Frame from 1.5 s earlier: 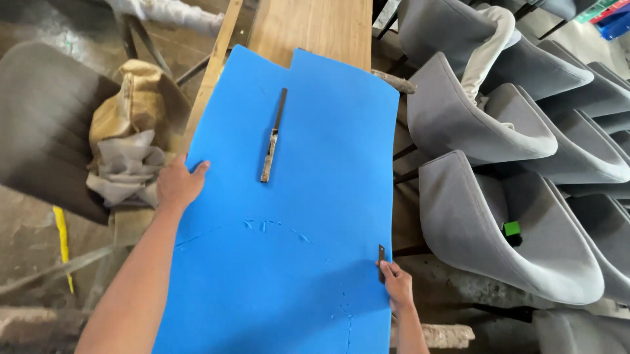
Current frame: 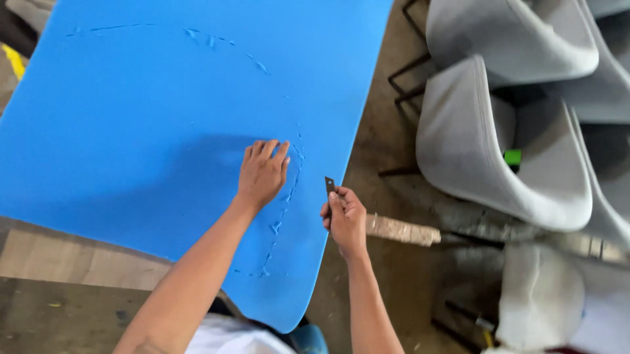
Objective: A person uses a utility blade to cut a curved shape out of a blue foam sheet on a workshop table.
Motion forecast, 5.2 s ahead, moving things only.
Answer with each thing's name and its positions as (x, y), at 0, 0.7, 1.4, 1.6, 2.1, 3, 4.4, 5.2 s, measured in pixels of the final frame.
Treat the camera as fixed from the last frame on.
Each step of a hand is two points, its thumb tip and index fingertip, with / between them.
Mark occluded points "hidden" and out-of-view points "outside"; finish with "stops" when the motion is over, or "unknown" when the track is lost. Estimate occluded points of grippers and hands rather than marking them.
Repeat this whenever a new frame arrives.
utility blade: (331, 192) (278, 80) (276, 79) (283, 81) (277, 65) (303, 71) (277, 80) (288, 98)
left hand: (287, 157)/(287, 143) (267, 83)/(263, 65) (262, 82)/(262, 65) (262, 81)/(261, 65) (264, 83)/(263, 66) (261, 81)/(262, 67) (266, 86)/(256, 62) (273, 88)/(280, 83)
right hand: (332, 191)/(327, 190) (280, 82)/(276, 70) (276, 79)/(280, 78) (276, 85)/(285, 80) (313, 75)/(295, 67) (302, 52)/(301, 51) (278, 83)/(280, 82) (289, 102)/(286, 91)

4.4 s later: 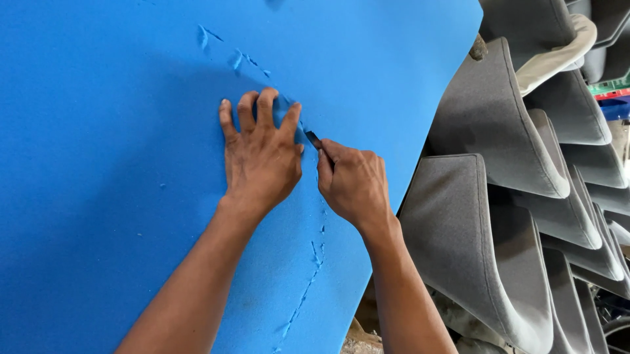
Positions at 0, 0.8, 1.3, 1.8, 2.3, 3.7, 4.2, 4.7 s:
utility blade: (319, 147) (328, 178) (328, 194) (333, 225) (332, 240) (312, 136) (311, 143) (312, 161)
left hand: (296, 148)/(294, 111) (308, 155)/(318, 150) (307, 155)/(315, 148) (307, 152)/(314, 146) (334, 198)/(333, 164) (275, 136)/(290, 95) (285, 134)/(306, 104) (288, 140)/(299, 119)
right hand: (323, 155)/(320, 149) (330, 186)/(326, 166) (331, 204)/(327, 182) (340, 238)/(335, 217) (336, 253)/(335, 231) (318, 146)/(312, 124) (319, 153)/(312, 133) (323, 177)/(311, 155)

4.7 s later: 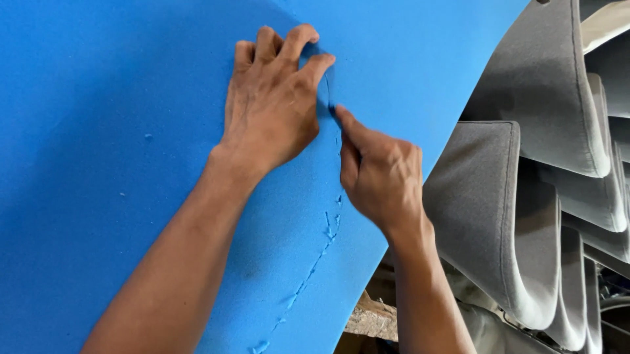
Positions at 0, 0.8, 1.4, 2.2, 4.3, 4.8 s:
utility blade: (337, 117) (342, 106) (340, 140) (344, 187) (298, 313) (279, 345)
left hand: (309, 87)/(325, 60) (311, 92)/(323, 58) (324, 102)/(325, 52) (342, 121)/(327, 42) unknown
right hand: (349, 138)/(336, 108) (349, 118)/(345, 89) (352, 160)/(340, 131) (354, 204)/(347, 178) (296, 328)/(310, 301) (315, 346)/(327, 340)

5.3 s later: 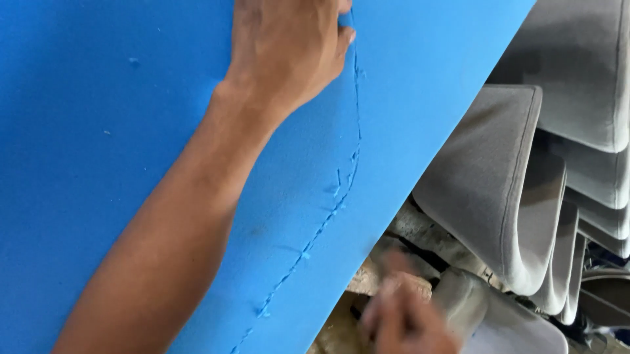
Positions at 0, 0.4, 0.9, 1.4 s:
utility blade: (383, 264) (388, 45) (371, 44) (363, 72)
left hand: (348, 24)/(336, 15) (307, 17)/outside (325, 8)/outside (343, 15)/outside
right hand: (392, 281)/(375, 266) (391, 55)/(418, 7) (378, 59)/(378, 33) (377, 90)/(366, 69)

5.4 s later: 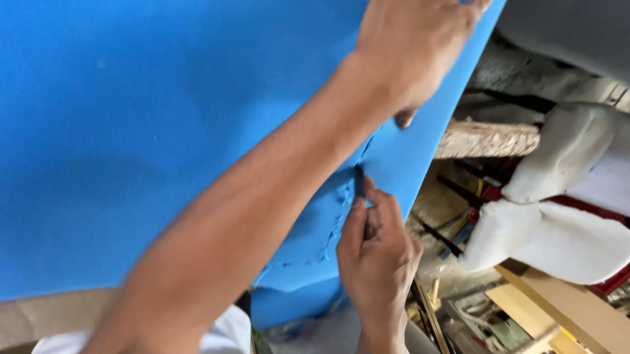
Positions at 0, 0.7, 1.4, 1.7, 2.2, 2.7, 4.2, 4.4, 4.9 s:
utility blade: (360, 187) (333, 240) (338, 299) (489, 135) outside (411, 74) (361, 175) (361, 184) (385, 155)
right hand: (361, 205)/(363, 186) (331, 258)/(332, 242) (343, 312)/(343, 285) (490, 158)/(493, 129) outside (415, 103)/(407, 73) (359, 197)/(363, 171) (362, 204)/(366, 180) (384, 176)/(388, 152)

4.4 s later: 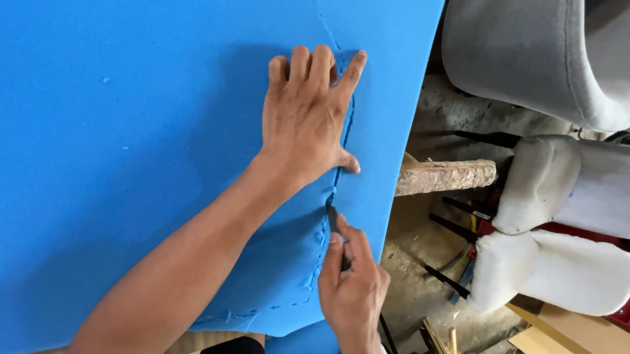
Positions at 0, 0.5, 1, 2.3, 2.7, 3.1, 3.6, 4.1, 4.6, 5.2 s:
blue foam sheet: (192, 133) (192, 133) (192, 133) (192, 133) (192, 133) (192, 133) (192, 133) (202, 10) (243, 41) (226, 62)
utility blade: (334, 221) (347, 195) (327, 220) (310, 326) (428, 199) (396, 178) (395, 175) (435, 47) (442, 45) (447, 46)
left hand: (359, 167)/(358, 50) (360, 164)/(357, 50) (364, 158)/(355, 51) (360, 149)/(358, 51) (353, 135)/(363, 73) (366, 122)/(340, 85) (349, 113)/(348, 86) (356, 100)/(340, 95) (365, 183)/(343, 153) (338, 223)/(328, 196)
right hand: (336, 237)/(338, 218) (347, 211)/(350, 192) (329, 234)/(325, 221) (316, 332)/(310, 315) (425, 218)/(425, 199) (399, 189)/(391, 170) (399, 182)/(382, 178) (436, 50)/(417, 50) (436, 56)/(415, 62) (442, 59)/(416, 61)

